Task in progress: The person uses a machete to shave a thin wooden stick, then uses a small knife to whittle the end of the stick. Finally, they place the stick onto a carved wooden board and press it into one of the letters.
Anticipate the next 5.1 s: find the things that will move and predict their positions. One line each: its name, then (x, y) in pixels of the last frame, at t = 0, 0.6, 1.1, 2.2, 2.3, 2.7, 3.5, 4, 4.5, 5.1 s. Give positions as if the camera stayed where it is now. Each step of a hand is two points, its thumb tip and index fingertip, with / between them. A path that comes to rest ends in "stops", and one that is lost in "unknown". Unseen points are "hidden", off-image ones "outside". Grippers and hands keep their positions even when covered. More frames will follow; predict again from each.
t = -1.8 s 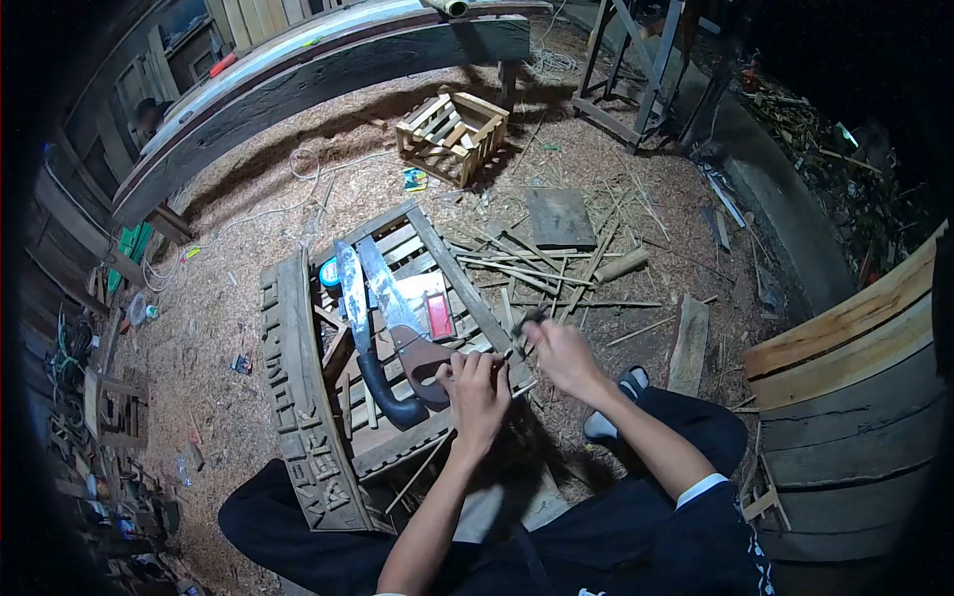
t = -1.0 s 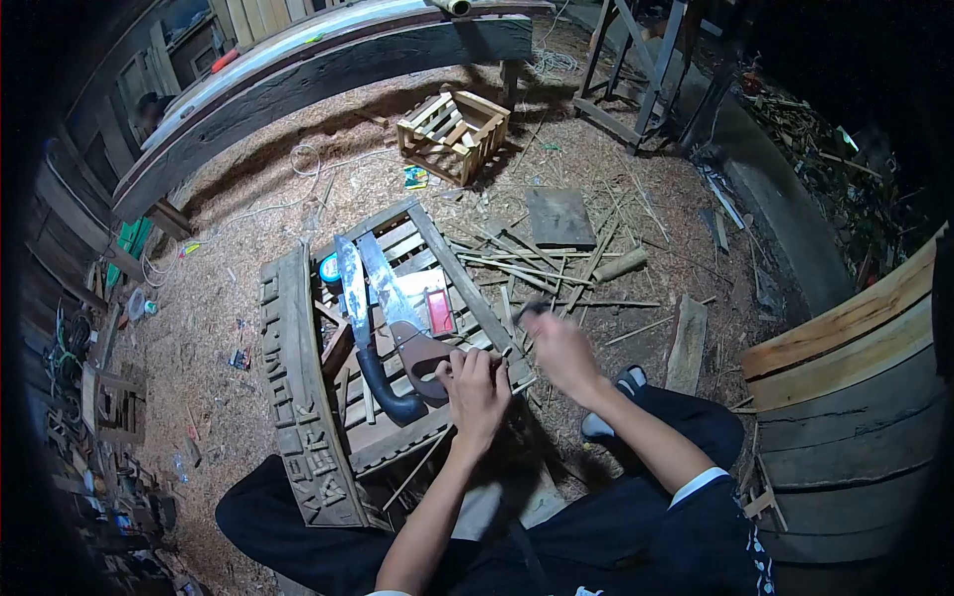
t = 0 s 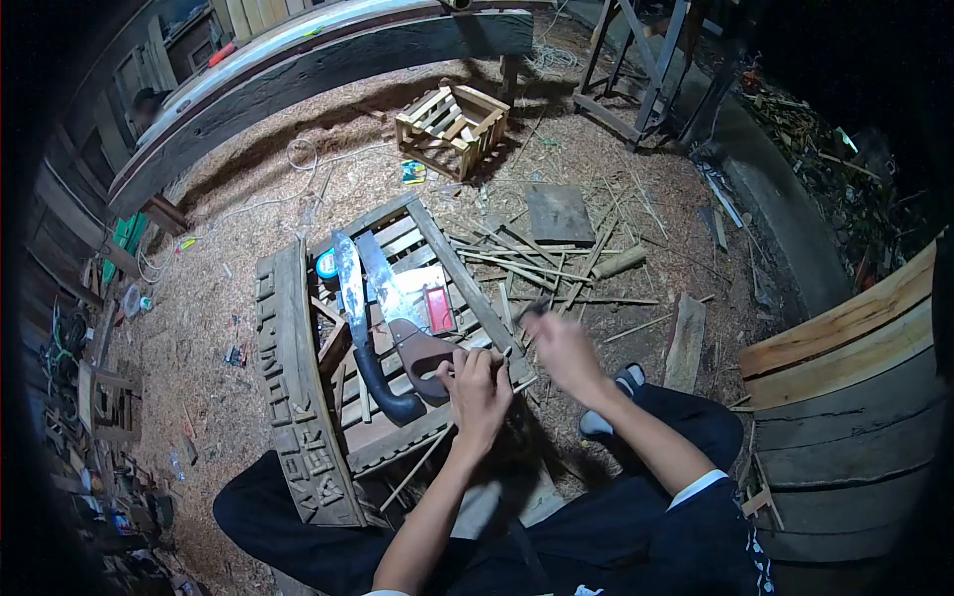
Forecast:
thin wooden stick: (437, 444) (436, 443) (478, 355) (350, 386) (347, 388) (355, 401) (359, 406) (351, 404) (304, 391) (314, 389)
hammer with wooden handle: (574, 358) (572, 380) (551, 342) (446, 353) stops
left hand: (502, 364)/(497, 360) (501, 360)/(496, 356) (481, 355)/(472, 351) (326, 399)/(320, 369) (324, 400)/(317, 372) (336, 410)/(335, 392) (335, 395)/(338, 388) (327, 394)/(327, 391) (304, 415)/(287, 400) (333, 424)/(282, 390)
right hand: (526, 316)/(538, 331) (518, 333)/(527, 342) (490, 317)/(484, 297) (360, 389)/(359, 378) (361, 389)/(355, 377) (378, 402)/(355, 387) (360, 412)/(359, 401) (359, 415)/(349, 392) (326, 406)/(302, 387) (347, 408)/(308, 388)

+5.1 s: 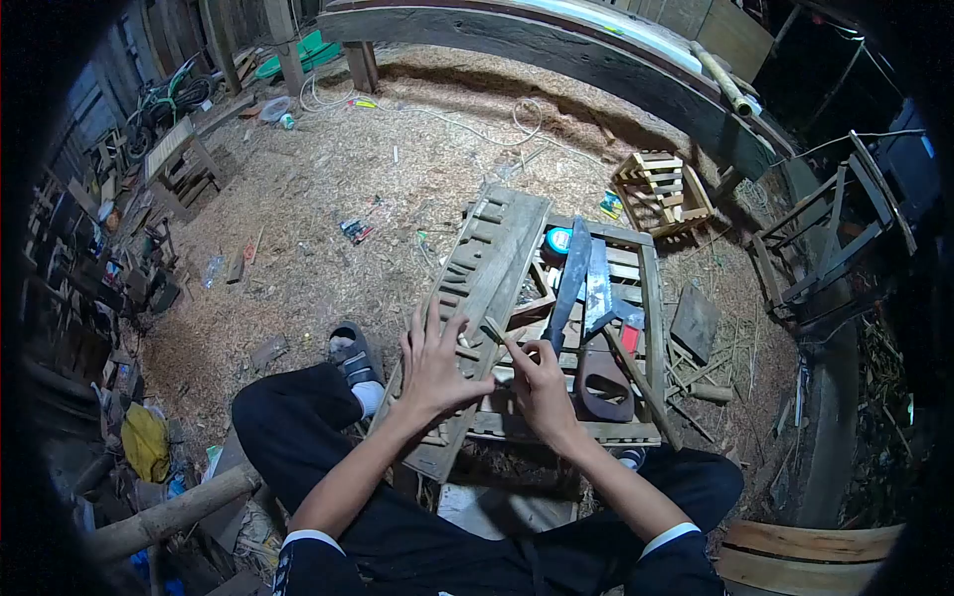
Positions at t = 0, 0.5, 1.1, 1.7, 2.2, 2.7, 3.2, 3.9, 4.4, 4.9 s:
thin wooden stick: (504, 338) (550, 441) (538, 456) (547, 457) (544, 458) (543, 458) (543, 460) (555, 438) stops
wooden sign board with raised letters: (473, 323) (522, 346) (530, 350) stops
left hand: (485, 377)/(460, 314) (502, 415)/(516, 348) (513, 412)/(524, 346) (520, 394)/(529, 348) (519, 386)/(525, 350) (517, 382)/(527, 360) (516, 380)/(527, 359) (526, 374)/(538, 333) (529, 378)/(544, 338) (529, 381)/(544, 341)
right hand: (518, 373)/(504, 334) (536, 386)/(538, 353) (533, 399)/(537, 364) (535, 403)/(537, 366) (536, 404)/(540, 370) (536, 404)/(539, 370) (535, 404)/(538, 371) (547, 396)/(555, 356) stops

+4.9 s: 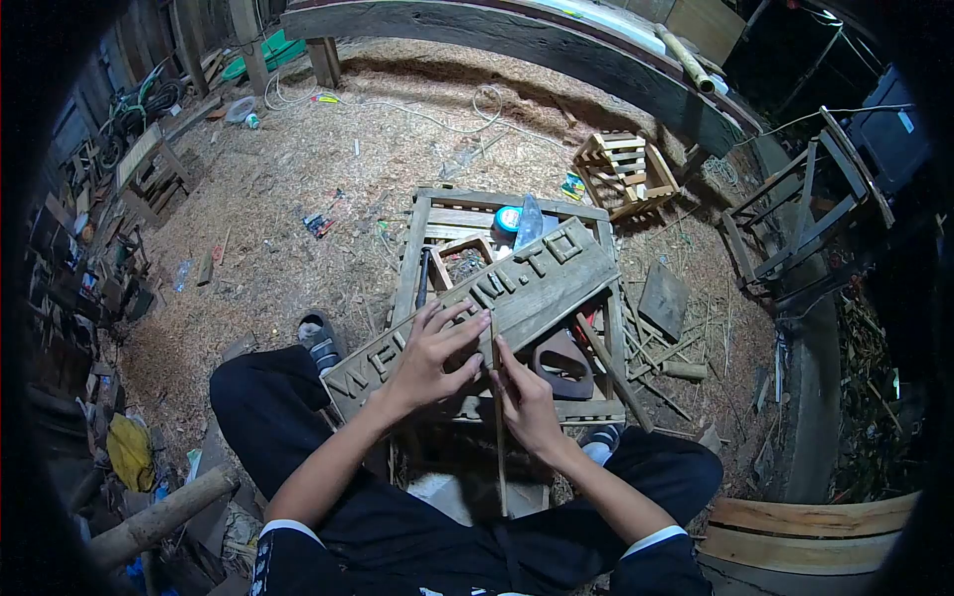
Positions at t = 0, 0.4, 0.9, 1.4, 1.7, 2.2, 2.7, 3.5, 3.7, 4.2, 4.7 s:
thin wooden stick: (499, 417) (493, 434) (494, 436) (491, 438) (487, 439) (490, 437) (494, 435) stops
left hand: (476, 358)/(488, 316) (465, 366)/(470, 330) (463, 362)/(463, 318) (466, 363)/(467, 318) (465, 363)/(469, 321) (466, 363)/(466, 320) (466, 361)/(460, 311) (465, 361)/(461, 314) (465, 361)/(460, 317) (456, 370)/(452, 296) (444, 343)/(454, 305)
right hand: (495, 376)/(499, 331) (488, 384)/(494, 344) (485, 383)/(489, 345) (485, 383)/(488, 347) (484, 388)/(488, 351) (485, 384)/(487, 347) (487, 383)/(487, 346) (486, 382)/(488, 351) stops

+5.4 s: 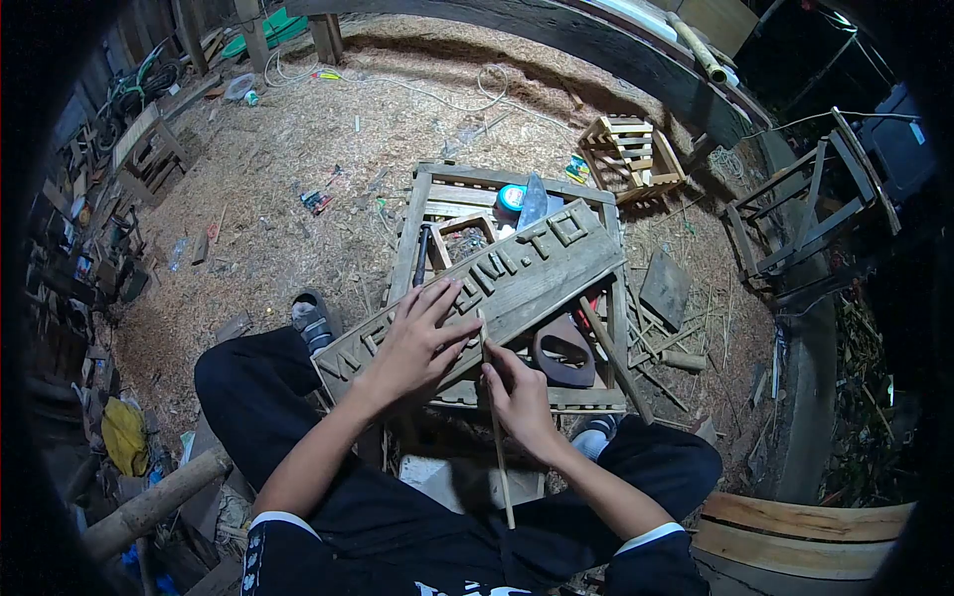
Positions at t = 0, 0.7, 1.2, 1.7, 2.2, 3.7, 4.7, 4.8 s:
thin wooden stick: (496, 422) (495, 421) (495, 420) (495, 419) (494, 420) (493, 403) (488, 384) (489, 387)
right hand: (487, 364)/(489, 340) (490, 360)/(490, 338) (490, 357)/(489, 337) (491, 360)/(486, 340) (492, 359)/(488, 336) (484, 242)/(487, 232) (468, 231)/(475, 227) (475, 234)/(479, 230)

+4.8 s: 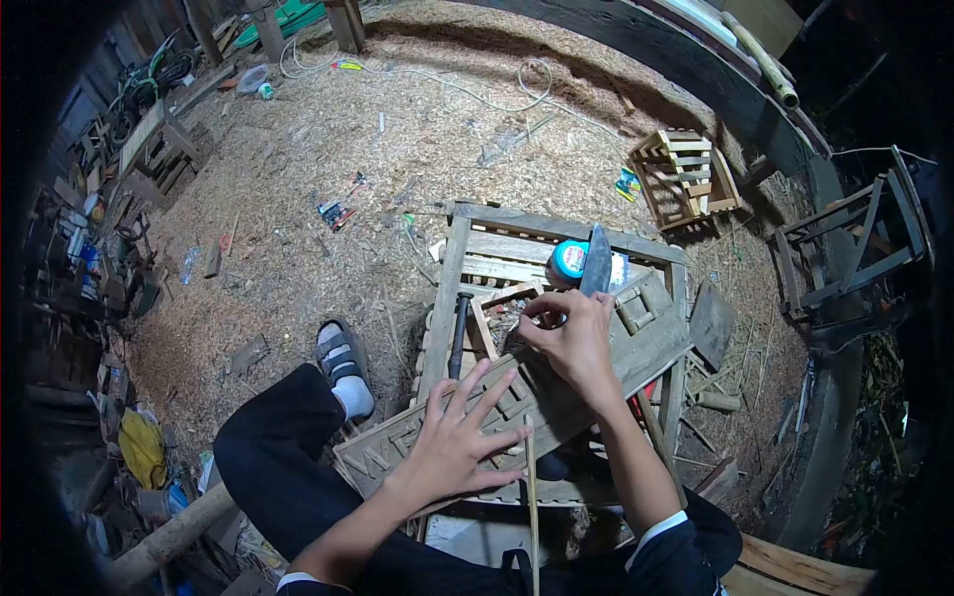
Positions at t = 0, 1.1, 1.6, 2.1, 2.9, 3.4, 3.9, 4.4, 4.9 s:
right hand: (527, 320)/(531, 312) (547, 456)/(550, 444) (550, 451)/(558, 440) (537, 451)/(540, 438) (538, 448)/(541, 435) stops

